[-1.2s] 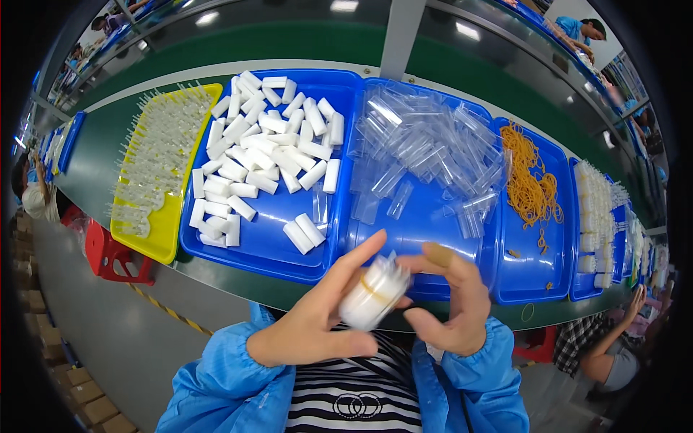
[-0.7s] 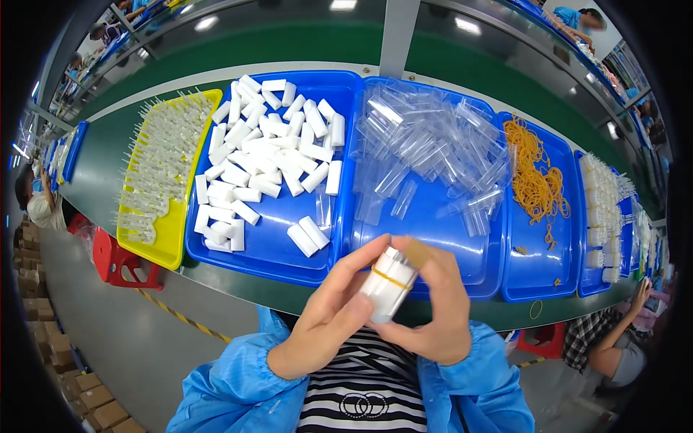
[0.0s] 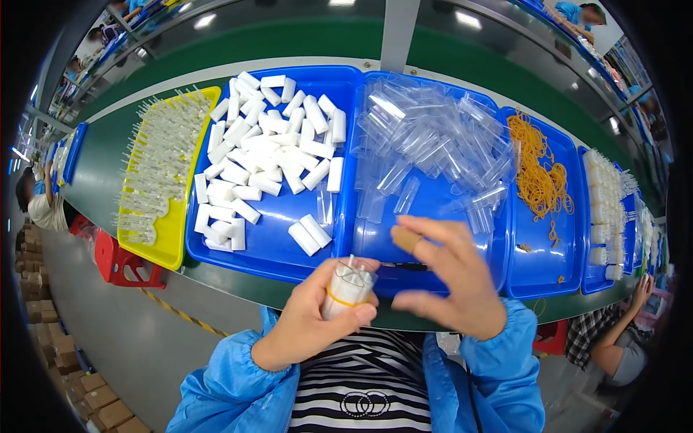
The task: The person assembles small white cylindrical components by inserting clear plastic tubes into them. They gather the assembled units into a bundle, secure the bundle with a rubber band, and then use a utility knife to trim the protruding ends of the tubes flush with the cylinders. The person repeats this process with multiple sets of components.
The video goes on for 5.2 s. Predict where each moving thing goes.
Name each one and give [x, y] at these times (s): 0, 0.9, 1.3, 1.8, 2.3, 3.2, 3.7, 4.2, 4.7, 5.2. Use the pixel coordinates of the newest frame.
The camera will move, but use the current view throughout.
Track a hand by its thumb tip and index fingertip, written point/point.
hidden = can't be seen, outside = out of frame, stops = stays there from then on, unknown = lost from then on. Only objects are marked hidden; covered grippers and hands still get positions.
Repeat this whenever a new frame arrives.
rubber-banded bundle of white cylinders: [348, 290] [365, 310] [367, 306] [368, 312] [369, 310] [374, 297] [389, 312] [582, 250] [599, 271] [599, 271]
slim black and silver utility knife: hidden [434, 278] [433, 305] [433, 298] [461, 266] hidden hidden [416, 278] stops
clear plastic bag with white parts: hidden hidden hidden hidden hidden hidden hidden hidden [536, 353] [501, 339]
left hand: [375, 311]/[373, 267] [390, 330]/[381, 281] [391, 327]/[382, 277] [391, 335]/[383, 276] [389, 333]/[383, 275] [389, 324]/[378, 261] [393, 351]/[394, 281] [383, 332]/[390, 269] [357, 304]/[357, 253] [367, 281]/[367, 244]
right hand: [397, 302]/[396, 246] [431, 273]/[438, 252] [426, 305]/[441, 287] [423, 297]/[436, 282] [480, 249]/[477, 236] [434, 258]/[434, 236] [406, 307]/[400, 261] [578, 264]/[594, 244] [603, 286]/[613, 279] [488, 357]/[494, 369]

